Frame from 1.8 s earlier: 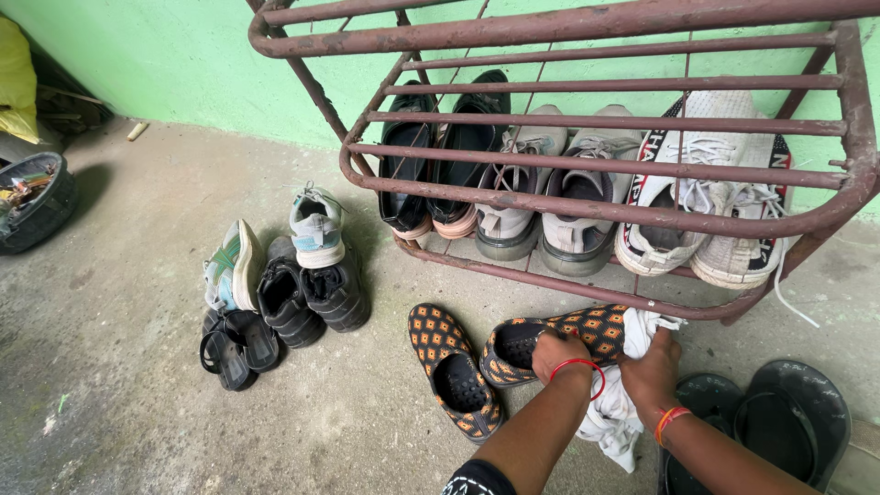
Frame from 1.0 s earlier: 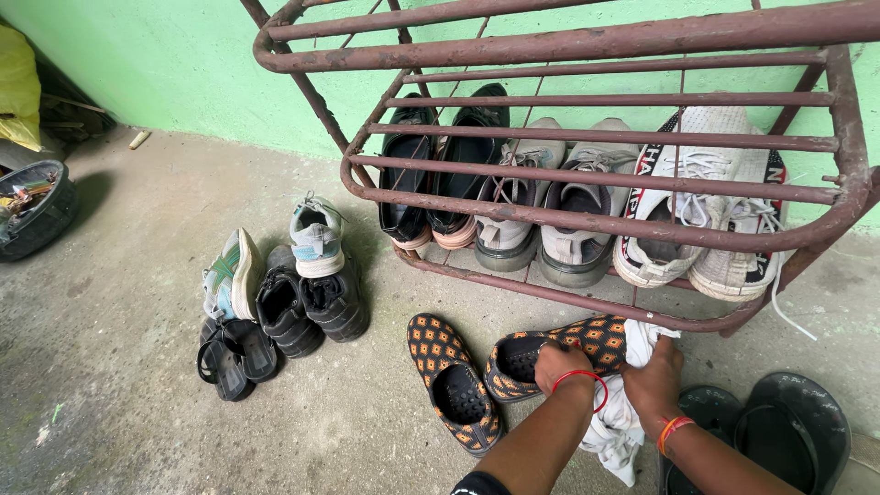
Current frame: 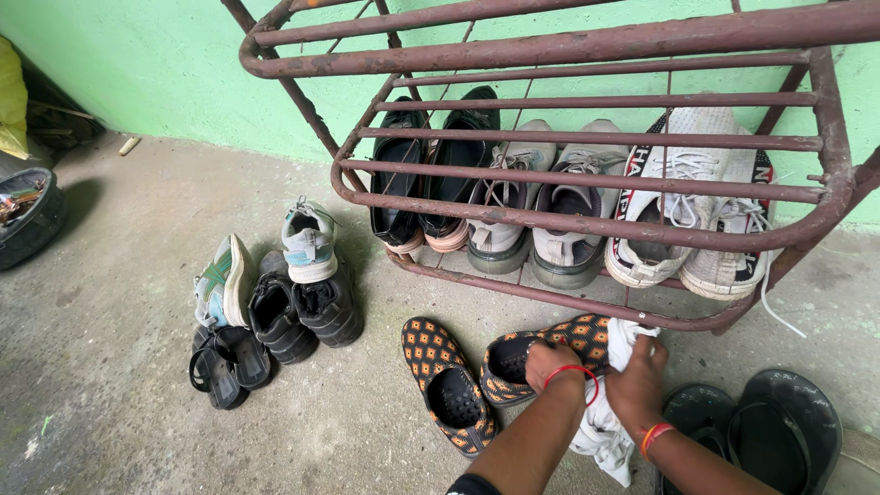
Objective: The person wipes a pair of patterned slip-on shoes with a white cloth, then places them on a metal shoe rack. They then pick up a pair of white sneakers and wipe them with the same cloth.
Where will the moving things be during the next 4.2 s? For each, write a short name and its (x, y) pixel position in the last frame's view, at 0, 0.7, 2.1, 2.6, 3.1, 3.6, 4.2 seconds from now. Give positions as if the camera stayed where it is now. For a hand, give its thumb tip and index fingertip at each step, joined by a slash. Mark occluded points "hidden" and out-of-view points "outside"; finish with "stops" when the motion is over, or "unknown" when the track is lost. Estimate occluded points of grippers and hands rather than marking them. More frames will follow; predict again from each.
black and orange patterned slip-on shoe: (553, 356) (535, 344) (539, 373) (537, 375) (532, 377) (538, 374) (473, 365)
black and orange patterned slip-on shoe: (447, 384) (447, 384) (447, 384) (447, 384) (431, 396) (425, 395) (419, 380)
white cloth: (605, 410) (597, 394) (585, 416) (578, 427) (566, 435) (562, 411) (562, 411)
left hand: (561, 344)/(554, 356) (533, 341)/(531, 344) (505, 373)/(505, 372) (509, 363)/(496, 369) (437, 392)/(413, 389) (428, 406)/(416, 391) (432, 369)/(421, 366)
right hand: (608, 366)/(637, 334) (557, 402)/(567, 371) (591, 377)/(581, 340) (581, 397)/(561, 367) (552, 388)/(566, 360) (513, 444)/(518, 412) (474, 441)/(473, 428)

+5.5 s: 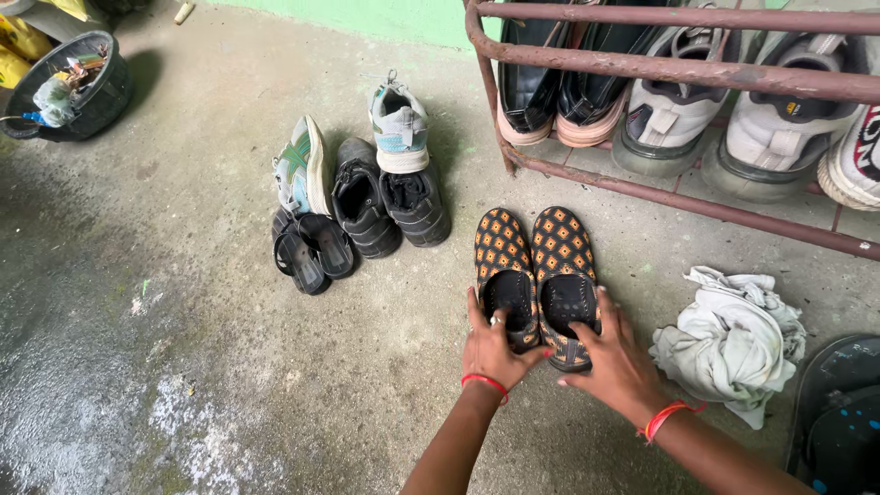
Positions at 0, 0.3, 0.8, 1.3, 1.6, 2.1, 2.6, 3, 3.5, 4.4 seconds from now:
black and orange patterned slip-on shoe: (565, 285) (565, 283) (548, 265) (544, 253) (534, 227) (526, 196) (569, 90) (673, 43) outside outside
black and orange patterned slip-on shoe: (506, 279) (506, 280) (487, 267) (477, 235) (454, 211) (432, 150) (458, 48) (574, 9) (572, 5) outside
left hand: (549, 355)/(501, 311) (523, 357)/(506, 326) (509, 344)/(488, 323) (494, 333)/(471, 305) (480, 320)/(442, 295) (447, 270)/(411, 240) (477, 185)/(423, 148) (573, 131)/(536, 85) (568, 110)/(536, 68) (566, 94)/outside
right hand: (563, 382)/(571, 320) (571, 371)/(580, 338) (568, 355)/(575, 321) (558, 346)/(565, 296) (561, 334)/(567, 285) (551, 303)/(553, 225) (586, 218)/(605, 140) (671, 160)/(701, 86) (662, 109)/(695, 40) (618, 78)/outside

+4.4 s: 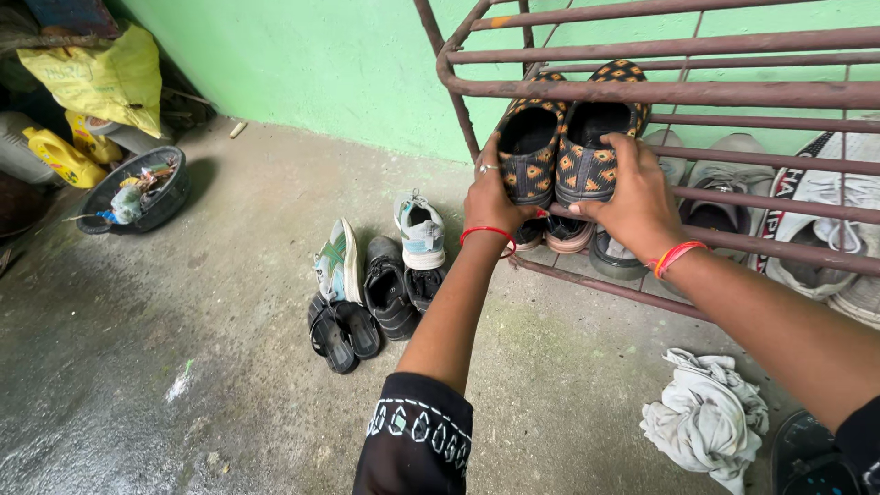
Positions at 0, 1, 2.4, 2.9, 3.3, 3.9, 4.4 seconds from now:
black and orange patterned slip-on shoe: (600, 135) (582, 139) (587, 135) (586, 128) (586, 125) (590, 131) (568, 192)
black and orange patterned slip-on shoe: (531, 140) (515, 138) (517, 134) (516, 128) (514, 125) (513, 135) (513, 135)
left hand: (539, 216)/(490, 132) (520, 214)/(476, 133) (514, 209)/(469, 146) (513, 201)/(471, 143) (517, 200)/(469, 150) (528, 242)/(483, 186) (466, 318)/(448, 278)
right hand: (574, 210)/(606, 137) (549, 207)/(609, 126) (563, 211)/(624, 138) (564, 203)/(620, 136) (576, 202)/(625, 136) (589, 217)/(603, 163) (470, 332)/(456, 315)

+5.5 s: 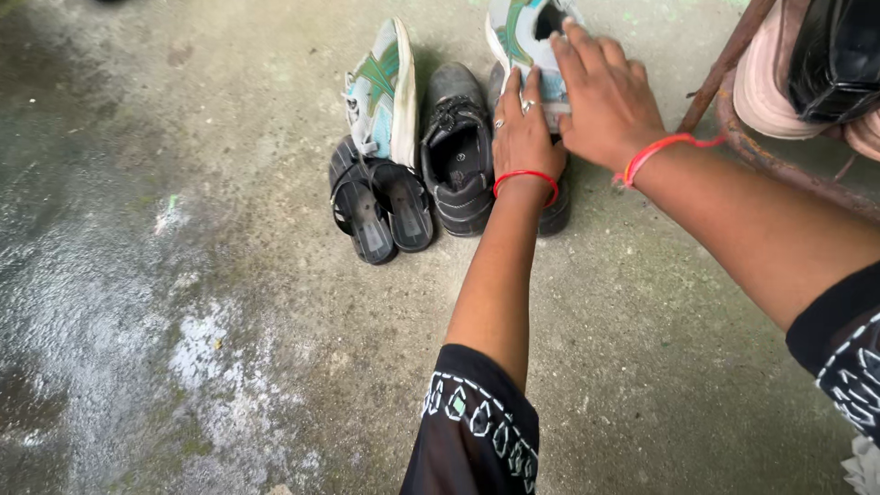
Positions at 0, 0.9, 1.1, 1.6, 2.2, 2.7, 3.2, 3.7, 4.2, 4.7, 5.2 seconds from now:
white sneaker with green and blue panels: (533, 48) (622, 151) (643, 211) (655, 271) stops
white sneaker with green and blue panels: (382, 94) (382, 94) (382, 94) (382, 94) (382, 94) (382, 94) (383, 91) (383, 98) (400, 65) (531, 219) (587, 313)
left hand: (560, 128)/(532, 64) (633, 252)/(621, 122) (654, 315)/(659, 188) (647, 390)/(678, 303) (584, 261)/(563, 216) (408, 151)/(374, 138) (409, 149)/(346, 131) (411, 149)/(358, 132) (436, 151)/(419, 114) (536, 327)/(546, 304) (596, 458)/(612, 424)
right hand: (565, 122)/(559, 40) (660, 207)/(671, 182) (687, 274)/(695, 254) (730, 374)/(712, 356) (592, 279)/(601, 258) (497, 193)/(487, 157) (507, 199)/(494, 166) (518, 196)/(507, 167) (556, 199)/(541, 167) (678, 293)/(698, 242) (788, 375)/(795, 345)

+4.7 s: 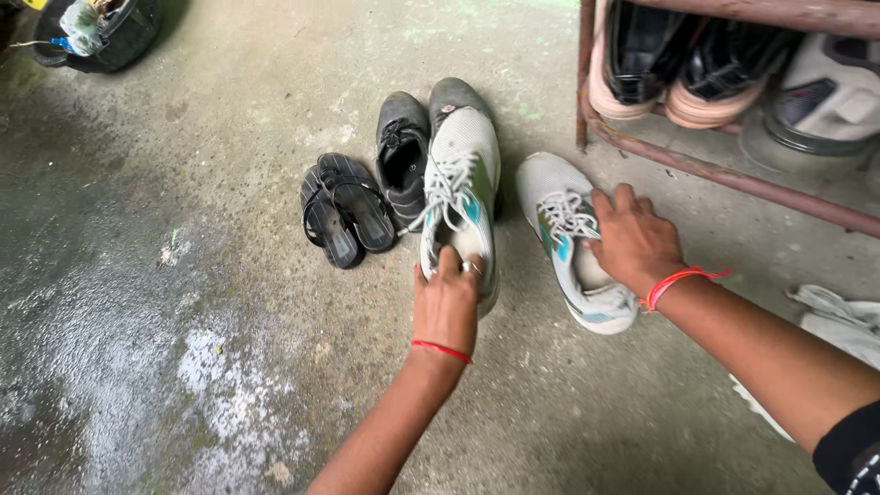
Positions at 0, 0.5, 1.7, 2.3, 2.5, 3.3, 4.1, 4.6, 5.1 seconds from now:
white cloth: (825, 337) (825, 337) (777, 390) (800, 377) (835, 387) (805, 358) (809, 371) (800, 365) (807, 371)
white sneaker with green and blue panels: (575, 241) (575, 241) (666, 282) (702, 298) (737, 315) (731, 320) stops
white sneaker with green and blue panels: (461, 203) (524, 281) (625, 324) stops
left hand: (465, 283)/(472, 265) (524, 381)/(537, 354) (770, 367)/(704, 343) (780, 373)/(732, 316) (803, 413)/(769, 348) (816, 425)/(762, 333) (821, 427)/(756, 331) (833, 418)/(769, 347) (806, 372)/(766, 344)
right hand: (587, 246)/(597, 203) (682, 299)/(687, 274) (792, 388)/(824, 325) (862, 420)/(865, 343) outside (861, 399)/(871, 324) outside (853, 374)/(872, 308) (871, 382)/outside

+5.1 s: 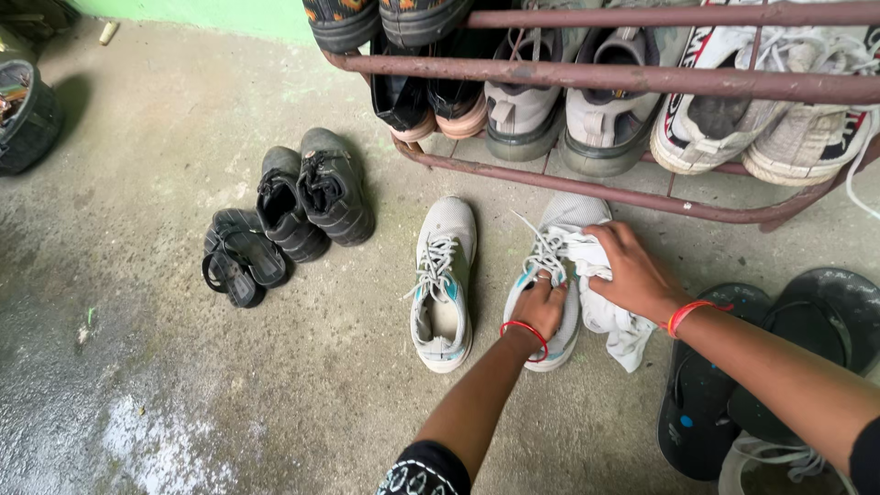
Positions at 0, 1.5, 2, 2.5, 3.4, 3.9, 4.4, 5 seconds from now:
white cloth: (608, 296) (604, 298) (596, 300) (590, 323) (629, 293) (635, 295) (650, 303) (676, 317)
white sneaker with green and blue panels: (555, 275) (552, 275) (551, 277) (562, 276) (571, 268) (573, 270) stops
left hand: (561, 285)/(548, 276) (556, 284)/(540, 273) (550, 281)/(540, 272) (553, 264)/(542, 271) (573, 317)/(545, 282) (568, 321)/(554, 279) (562, 312)/(559, 281) (565, 278)/(536, 264)
right hand: (589, 278)/(584, 230) (588, 282)/(577, 235) (589, 291)/(570, 245) (598, 356)/(566, 305) (617, 278)/(611, 229) (633, 268)/(616, 223) (659, 292)/(638, 247) (684, 288)/(667, 244)

